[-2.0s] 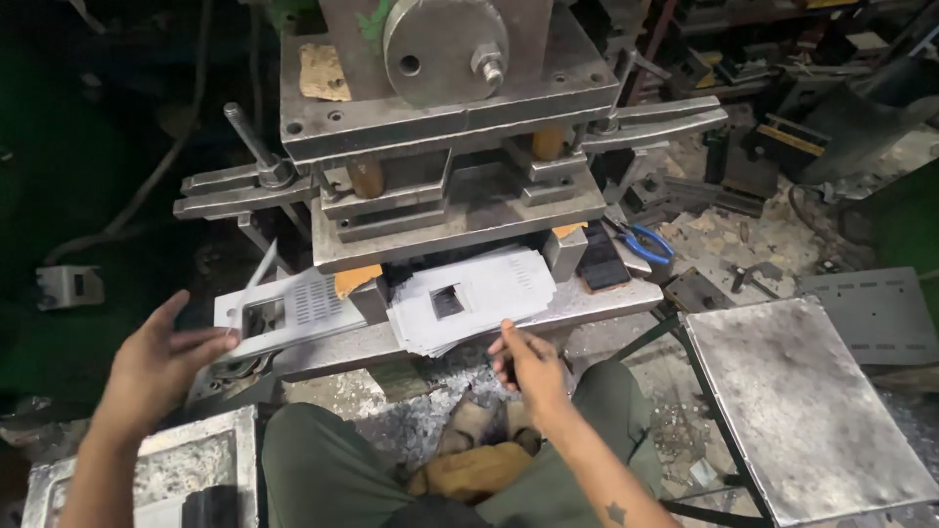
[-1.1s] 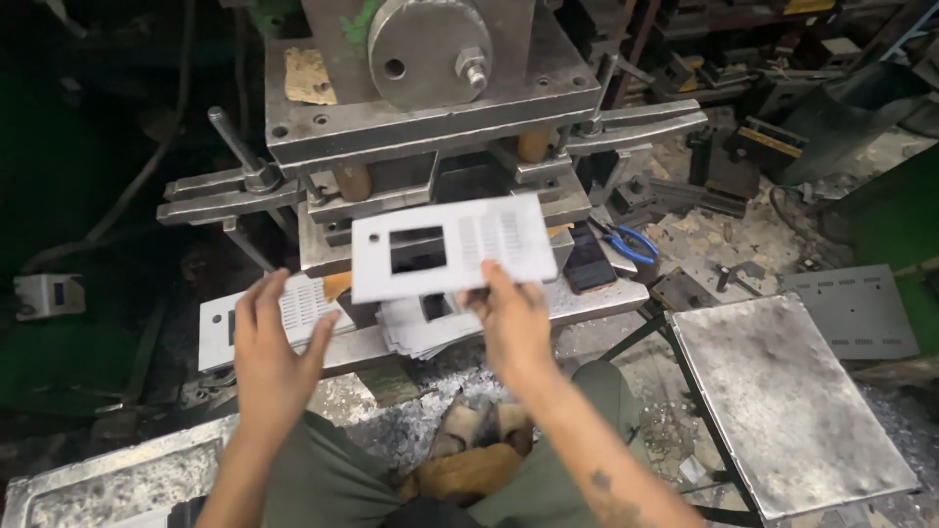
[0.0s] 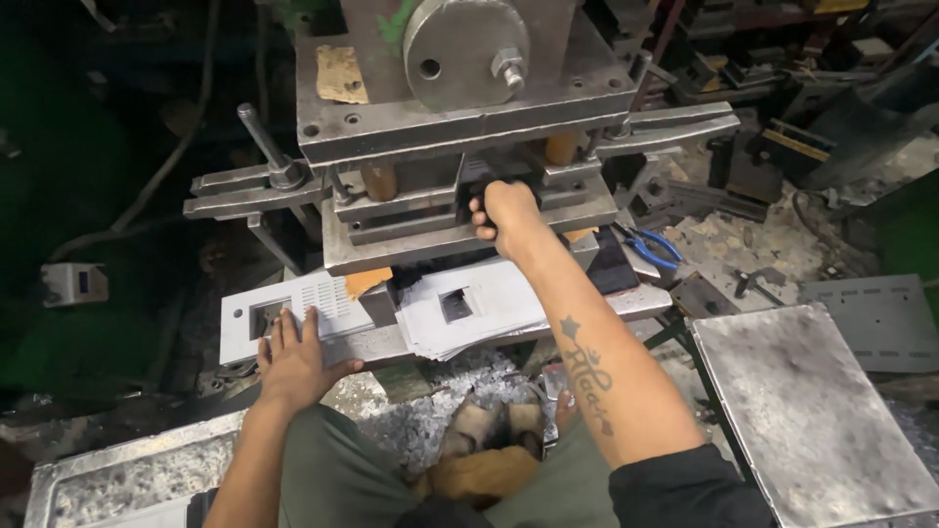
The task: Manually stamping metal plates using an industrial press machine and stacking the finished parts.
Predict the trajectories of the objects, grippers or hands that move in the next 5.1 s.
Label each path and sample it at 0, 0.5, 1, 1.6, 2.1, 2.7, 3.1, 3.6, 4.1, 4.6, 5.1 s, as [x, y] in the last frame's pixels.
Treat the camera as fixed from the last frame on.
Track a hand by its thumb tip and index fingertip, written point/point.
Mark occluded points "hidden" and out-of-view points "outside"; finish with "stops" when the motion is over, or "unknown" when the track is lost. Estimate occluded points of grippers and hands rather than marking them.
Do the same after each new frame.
white slotted metal plate: [484, 167] [486, 171] [489, 171] [482, 307] [481, 308] [481, 308] [481, 308] [481, 308] [481, 308] [481, 308] hidden
white slotted metal plate: [298, 309] [298, 309] [298, 309] [281, 302] [359, 300] [478, 208] [489, 175] [487, 175] [487, 173] [487, 181] [485, 302]
left hand: [360, 362]/[308, 311] [362, 362]/[308, 310] [334, 355]/[311, 308] [260, 358]/[253, 303] [373, 373]/[348, 351] [349, 351]/[303, 308] [338, 364]/[301, 317] [338, 366]/[301, 320] [335, 366]/[302, 318] [309, 360]/[300, 316] [286, 349]/[294, 324]
right hand: [493, 200]/[480, 193] [494, 201]/[477, 193] [500, 190]/[480, 192] [520, 324]/[507, 349] [439, 372]/[428, 349] [507, 211]/[504, 213] [479, 196]/[476, 194] [490, 200]/[480, 195] [493, 201]/[480, 195] [488, 200]/[479, 191] [515, 325]/[510, 335]

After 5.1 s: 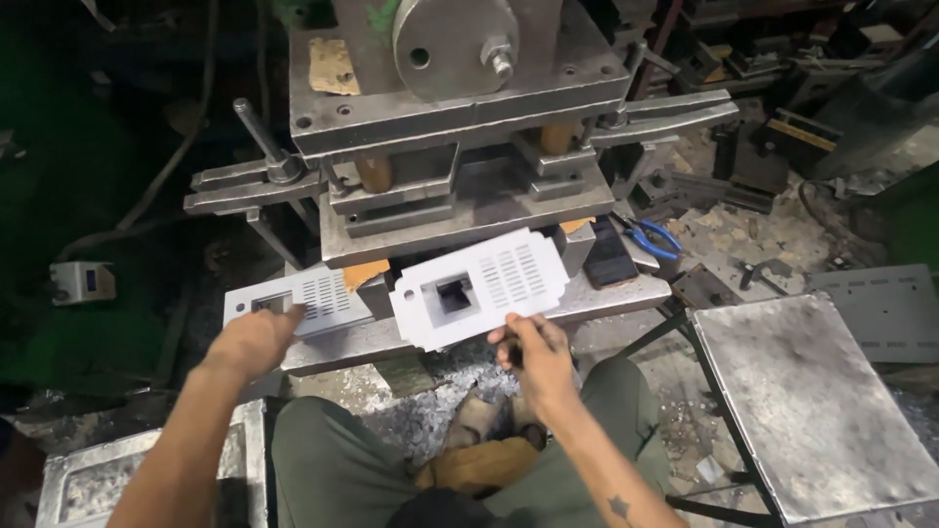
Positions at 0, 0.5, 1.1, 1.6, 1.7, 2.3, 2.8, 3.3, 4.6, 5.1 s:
white slotted metal plate: [299, 302] [230, 270] [479, 246] [502, 158] [499, 154] [497, 157] [497, 158] [492, 159] [480, 224] [492, 287]
left hand: [286, 339]/[293, 315] [260, 326]/[208, 272] [372, 310]/[336, 263] [348, 355]/[299, 303] [345, 359]/[299, 307] [349, 366]/[301, 309] [347, 367]/[299, 310] [345, 367]/[299, 312] [207, 352]/[200, 356] [210, 352]/[216, 358]
right hand: [511, 313]/[507, 322] [487, 325]/[475, 342] [510, 271]/[500, 261] [481, 193]/[468, 198] [481, 185]/[463, 191] [490, 182]/[477, 182] [496, 193]/[483, 181] [484, 188]/[471, 188] [506, 243]/[503, 246] [508, 304]/[497, 326]

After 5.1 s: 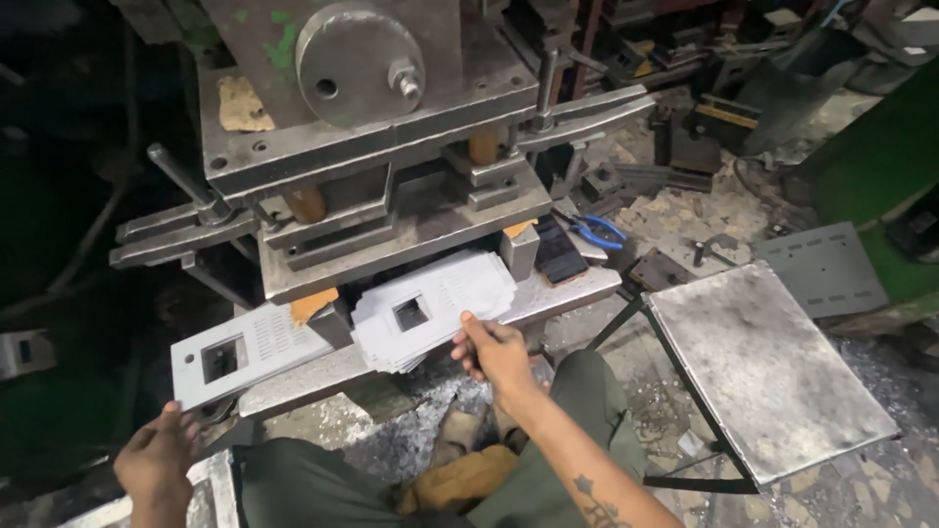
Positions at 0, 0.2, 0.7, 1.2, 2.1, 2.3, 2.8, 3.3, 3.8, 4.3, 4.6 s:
white slotted metal plate: [251, 352] [249, 353] [226, 374] [409, 276] [417, 184] [418, 178] [416, 176] [417, 181] [423, 297] [413, 319] [413, 319]
white slotted metal plate: hidden hidden [240, 363] [240, 363] [240, 363] [240, 363] [237, 349] [233, 353] [189, 394] [412, 268] [421, 193]
left hand: [167, 409]/[175, 415] [169, 414]/[175, 412] [173, 457]/[176, 451] [327, 326]/[336, 326] [151, 389]/[140, 384] [149, 407]/[146, 406] [169, 402]/[173, 403] [192, 423]/[191, 420] [136, 483]/[155, 488] [321, 314]/[329, 314] [324, 282]/[339, 287]
right hand: [466, 317]/[459, 341] [468, 334]/[459, 358] [473, 368]/[462, 386] [434, 330]/[421, 321] [434, 210]/[417, 205] [434, 205]/[417, 199] [427, 205]/[408, 211] [425, 199]/[408, 201] [475, 317]/[467, 324] [448, 324]/[437, 346] [422, 256]/[404, 271]

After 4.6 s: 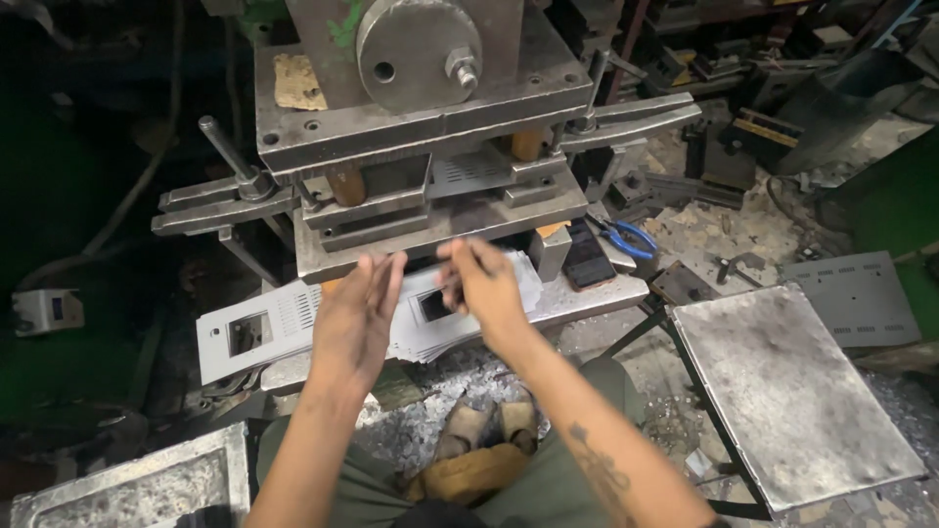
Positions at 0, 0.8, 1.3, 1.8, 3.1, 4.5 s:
white slotted metal plate: [462, 176] [464, 163] [461, 163] [460, 167] [458, 299] [458, 299]
white slotted metal plate: [267, 329] [267, 329] [274, 319] [261, 322] [463, 238] [461, 165]
left hand: [363, 256]/[376, 262] [211, 379]/[215, 373] [198, 368]/[200, 368] [209, 379]/[217, 379] [370, 269]/[384, 270] [204, 401]/[216, 394]
right hand: [457, 239]/[438, 252] [471, 193]/[459, 184] [459, 185]/[447, 186] [463, 188]/[451, 184] [480, 299]/[472, 319] [470, 193]/[456, 186]

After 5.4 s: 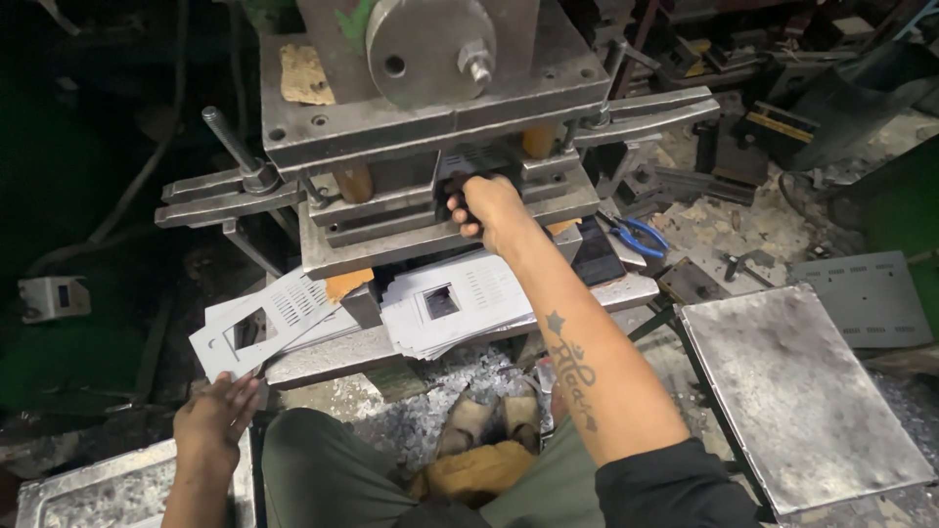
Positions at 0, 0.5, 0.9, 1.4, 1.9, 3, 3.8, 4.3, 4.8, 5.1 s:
white slotted metal plate: [467, 164] [472, 172] [472, 290] [468, 298] [468, 298] [468, 298] hidden hidden hidden hidden
white slotted metal plate: [267, 324] [269, 324] [224, 344] [466, 229] [470, 162] [472, 169] [464, 285] [465, 302] stops
white slotted metal plate: hidden hidden [297, 319] [297, 319] [297, 319] [297, 319] [284, 319] hidden [469, 244] [464, 180]
left hand: [218, 382]/[227, 378] [219, 382]/[230, 380] [162, 430]/[175, 421] [374, 264]/[388, 263] [320, 303]/[338, 299] [298, 352]/[280, 340] [256, 368]/[256, 346] [289, 377]/[266, 346] [372, 327]/[344, 276] [327, 335]/[299, 302]
right hand: [461, 185]/[450, 192] [474, 193]/[458, 187] [511, 319]/[504, 322] [488, 295]/[477, 317] [458, 194]/[456, 200] [478, 194]/[459, 185] [501, 312]/[497, 317] [477, 343]/[466, 343] [476, 257]/[469, 250] [479, 201]/[470, 211]

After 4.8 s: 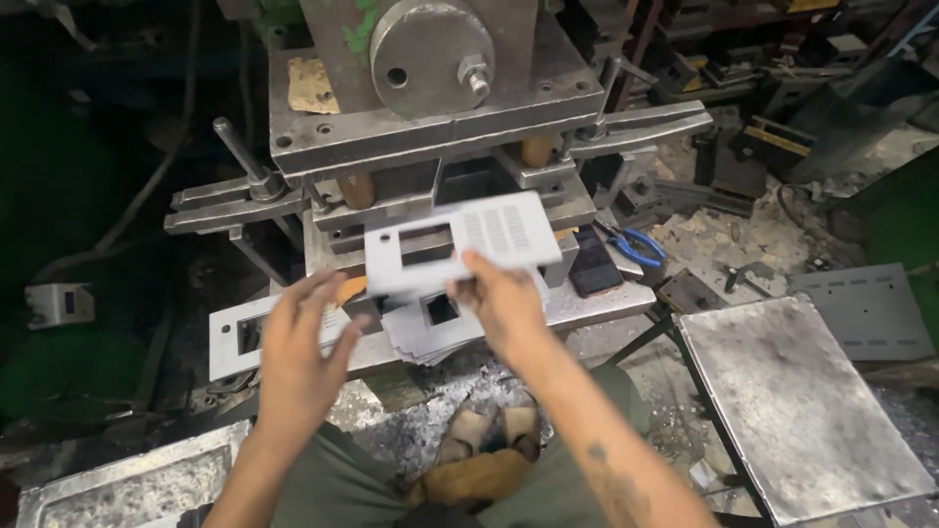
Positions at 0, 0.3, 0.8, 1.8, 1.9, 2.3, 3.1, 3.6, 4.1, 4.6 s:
white slotted metal plate: [461, 242] [458, 181] [463, 169] [466, 166] [465, 169] [466, 174] [469, 169] [469, 169] [469, 307] [466, 345]
left hand: [368, 325]/[341, 274] [325, 335]/[298, 302] [318, 375]/[291, 334] stops
right hand: [471, 259]/[465, 252] [475, 205]/[466, 214] [477, 195]/[471, 189] [475, 199]/[459, 193] [475, 200]/[459, 191] [475, 201]/[459, 194] [476, 204]/[458, 198] [470, 198]/[456, 196] [525, 301]/[510, 316] [524, 323]/[509, 314]

